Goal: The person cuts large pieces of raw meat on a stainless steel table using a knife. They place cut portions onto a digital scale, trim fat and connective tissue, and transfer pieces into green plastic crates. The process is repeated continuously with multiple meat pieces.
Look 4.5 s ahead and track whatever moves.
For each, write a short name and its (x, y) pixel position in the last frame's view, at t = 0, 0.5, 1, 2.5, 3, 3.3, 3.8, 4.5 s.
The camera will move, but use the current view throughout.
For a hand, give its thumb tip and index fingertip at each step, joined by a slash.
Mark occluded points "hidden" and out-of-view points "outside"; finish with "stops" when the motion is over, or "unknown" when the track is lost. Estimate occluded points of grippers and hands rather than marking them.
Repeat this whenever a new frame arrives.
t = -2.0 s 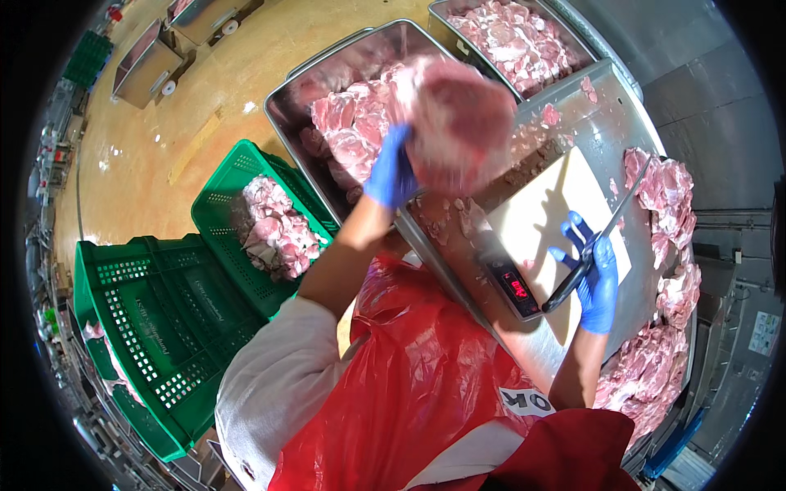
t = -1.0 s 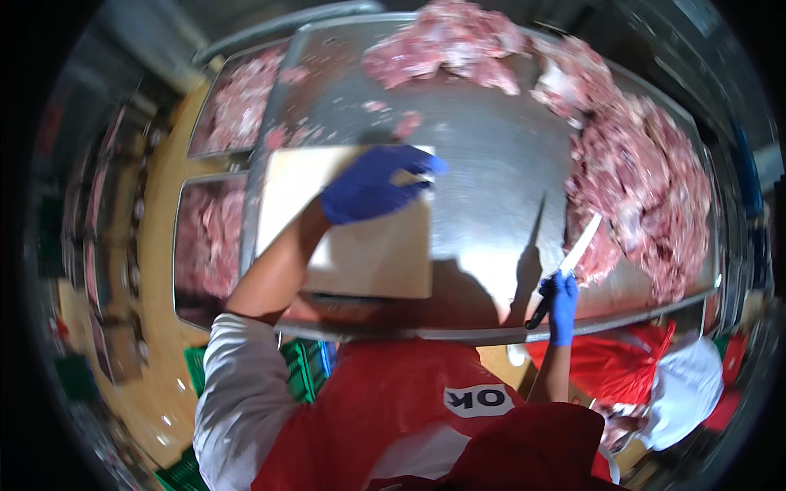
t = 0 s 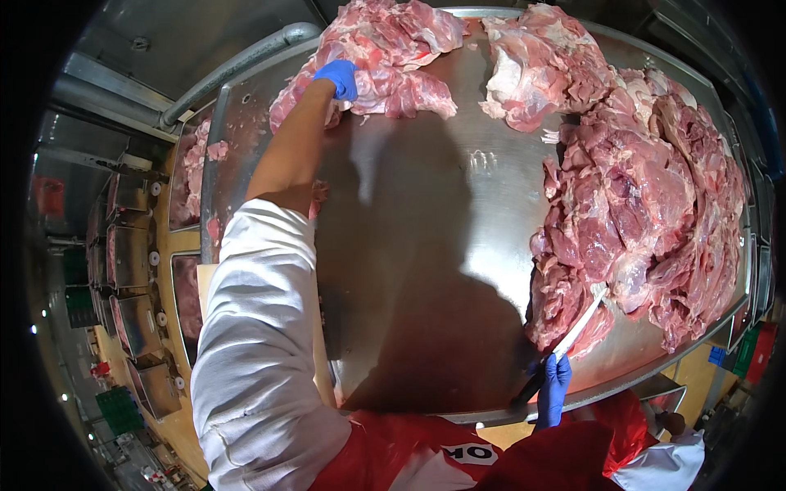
black-handled knife: (564, 345) (565, 354) (557, 324) (522, 347) hidden hidden hidden (358, 277)
digital scale: (281, 391) (281, 391) (281, 391) (281, 391) (296, 376) (296, 358) (281, 318) (281, 290)
white cutting board: (319, 350) (319, 350) (319, 350) (319, 350) (279, 310) (287, 292) (257, 250) (253, 225)
large red pork slab: (368, 61) (374, 112) (428, 231) (398, 361) stops
left hand: (351, 95)/(356, 78) (403, 153)/(396, 141) (434, 342)/(430, 298) (329, 427)/(341, 420) (294, 364)/(291, 359) (298, 351)/(300, 349) (262, 314)/(248, 309) (260, 286)/(249, 270)
right hand: (552, 357)/(543, 361) (557, 360)/(549, 364) (548, 329)/(542, 330) (511, 346)/(503, 333) (378, 352)/(370, 339) (372, 336)/(369, 323) (359, 256)/(351, 252) (354, 243)/(348, 241)

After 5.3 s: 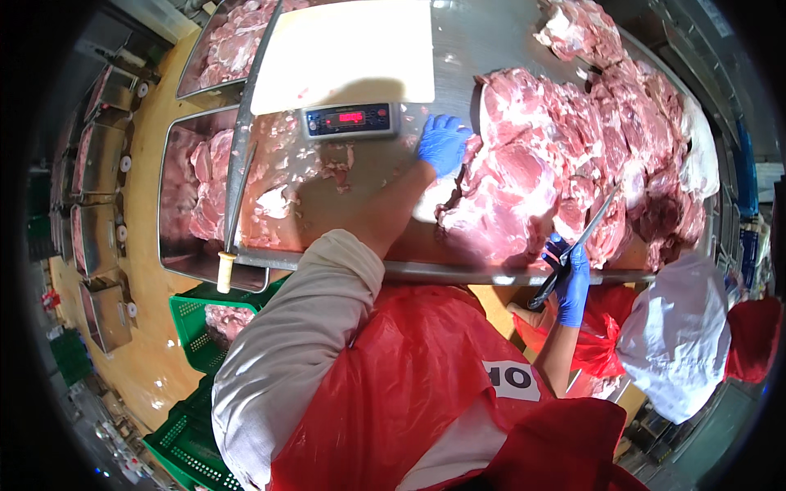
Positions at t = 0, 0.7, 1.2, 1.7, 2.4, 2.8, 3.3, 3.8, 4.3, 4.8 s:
black-handled knife: (575, 249) (528, 206) (371, 192) (469, 195) (521, 209) (563, 276) (581, 223) (564, 202) (533, 230) (517, 210)
large red pork slab: (510, 166) (510, 166) (510, 166) (510, 166) (510, 166) (510, 166) (510, 166) (518, 173) (505, 166) (523, 182)
bunch of meat and fat trimmings: (274, 203) (263, 218) hidden hidden (265, 189) stops
left hand: (463, 146)/(468, 126) (325, 192)/(299, 166) (351, 191)/(331, 155) (323, 175)/(319, 168) (365, 64)/(338, 47) (345, 15)/(316, 14) (516, 192)/(521, 145) (487, 221)/(494, 154) (454, 184)/(488, 143) (470, 121)/(527, 124)
right hand: (581, 245)/(564, 237) (529, 207)/(513, 215) (373, 196)/(369, 204) (464, 206)/(452, 201) (516, 217)/(501, 212) (563, 275)/(552, 265) (574, 224)/(565, 220) (562, 197)/(553, 207) (529, 229)/(518, 236) (515, 213)/(501, 215)

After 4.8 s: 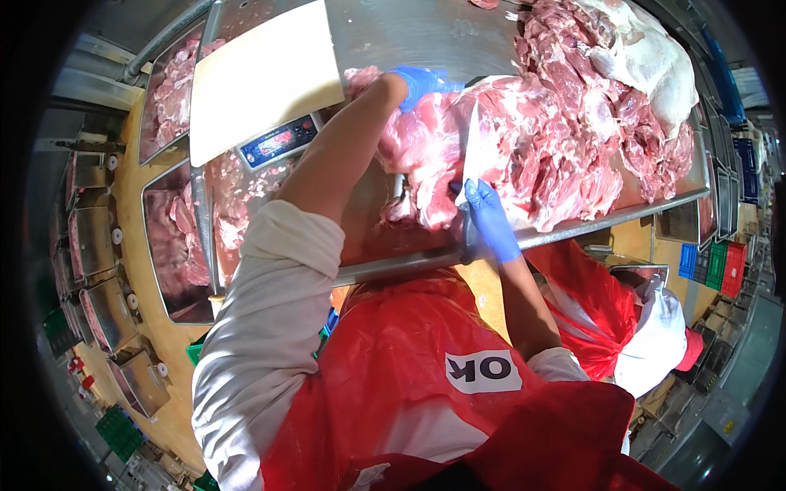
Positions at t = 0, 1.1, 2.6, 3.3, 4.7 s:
black-handled knife: (470, 178) (448, 163) (472, 230) (473, 205) (543, 235)
large red pork slab: (473, 147) (459, 136) (491, 152) (491, 152) (460, 171)
elongated cut of pork: hidden hidden (413, 224) (189, 318) hidden
left hand: (400, 102)/(460, 86) (426, 178)/(402, 164) (396, 256)/(362, 182) (180, 320)/(150, 272) (392, 188)/(415, 129)
right hand: (467, 182)/(455, 188) (471, 182)/(469, 176) (485, 252)/(486, 244) (468, 216)/(469, 219) (540, 237)/(535, 238)

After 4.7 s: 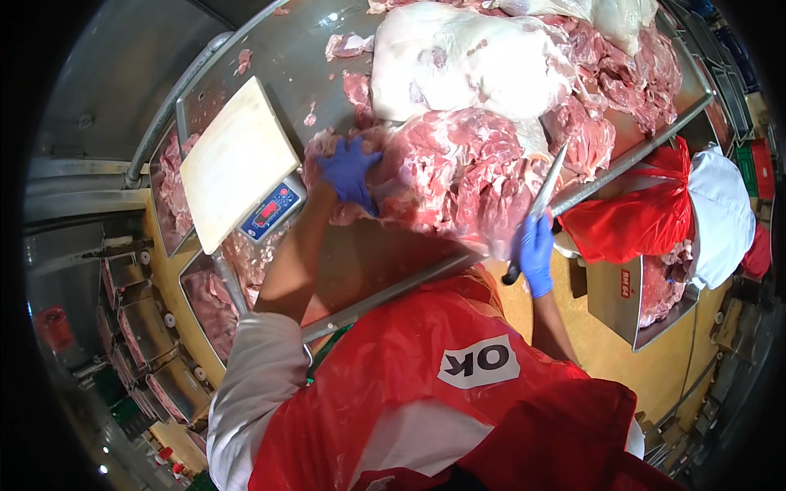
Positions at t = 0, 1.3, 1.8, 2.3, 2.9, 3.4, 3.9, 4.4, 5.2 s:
black-handled knife: (537, 211) (450, 37) outside (566, 228) (535, 134) (537, 137) (529, 175) (529, 170) (545, 199)
large red pork slab: (436, 176) (437, 182) (437, 182) (437, 182) (410, 152) (442, 117) (447, 128) (441, 121) (420, 137)
pork leg covered in white fat: (467, 64) (423, 16) outside (369, 14) (358, 35) stops
left hand: (374, 216)/(379, 153) (340, 56)/(321, 34) (371, 41)/(330, 13) (346, 162)/(342, 131) (332, 187)/(335, 172) (424, 152)/(416, 113) (379, 143)/(353, 110) (382, 142)/(347, 114) (330, 188)/(334, 182)
right hand: (533, 214)/(530, 216) (444, 44)/(446, 47) outside/(427, 2) (559, 238)/(560, 223) (528, 134)/(526, 123) (532, 135)/(528, 133) (525, 178)/(520, 188) (524, 174)/(524, 182) (541, 211)/(540, 209)

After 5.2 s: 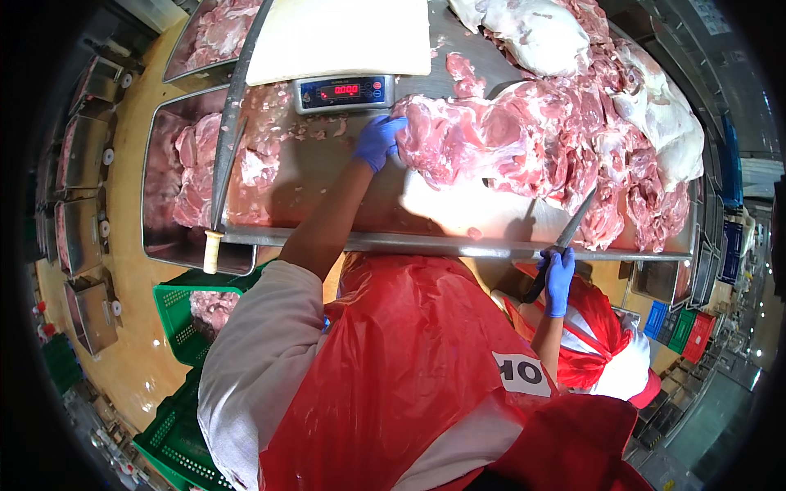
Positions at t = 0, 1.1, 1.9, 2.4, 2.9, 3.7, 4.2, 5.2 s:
black-handled knife: (561, 244) (547, 235) (549, 209) (537, 196) (530, 180) (505, 149) (510, 151) (542, 211)
large red pork slab: (497, 137) (524, 138) (529, 141) (529, 159) (529, 152) (434, 166) (427, 168) (492, 182)
left hand: (402, 120)/(406, 118) (474, 119)/(467, 80) (515, 118)/(487, 78) (493, 156)/(513, 109) (506, 186)/(526, 151) (408, 211)/(422, 179) (392, 203)/(400, 176) (711, 190)/(714, 182)
right hand: (553, 252)/(553, 249) (538, 240)/(539, 239) (542, 215)/(543, 214) (533, 206)/(539, 206) (531, 196)/(533, 192) (503, 153)/(507, 151) (507, 155)/(511, 157) (541, 220)/(540, 213)

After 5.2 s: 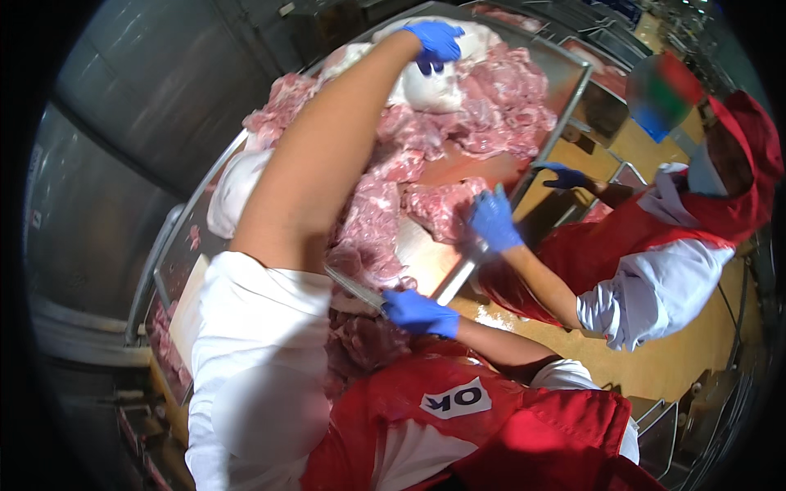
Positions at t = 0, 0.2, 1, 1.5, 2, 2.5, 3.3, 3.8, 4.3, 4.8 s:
black-handled knife: (382, 302) (411, 274) (407, 218) (400, 204) (413, 142) (336, 75) (320, 76) (339, 160) (408, 312) (409, 247)
large red pork slab: (362, 344) (362, 344) (362, 344) (362, 344) (362, 344) (362, 344) (362, 344) (362, 344) (314, 344) (326, 298)
large pork leg with silvery membrane: (375, 209) (375, 209) (356, 241) (351, 250) (381, 214) (323, 139) (309, 140) (286, 159) (300, 188) (300, 188)
left hand: (455, 54)/(457, 39) (307, 81)/(308, 81) (302, 230)/(319, 236) (321, 254)/(336, 256) (343, 247)/(355, 239) (277, 155)/(280, 149) (286, 156)/(261, 164) (273, 195)/(267, 182) (297, 397)/(264, 389) (318, 345)/(283, 325)
right hand: (386, 310)/(386, 302) (406, 288)/(407, 287) (405, 232)/(401, 233) (404, 214)/(402, 219) (420, 152)/(419, 148) (338, 81)/(339, 87) (318, 76)/(320, 83) (344, 163)/(344, 168) (413, 319)/(409, 322) (411, 255)/(408, 254)

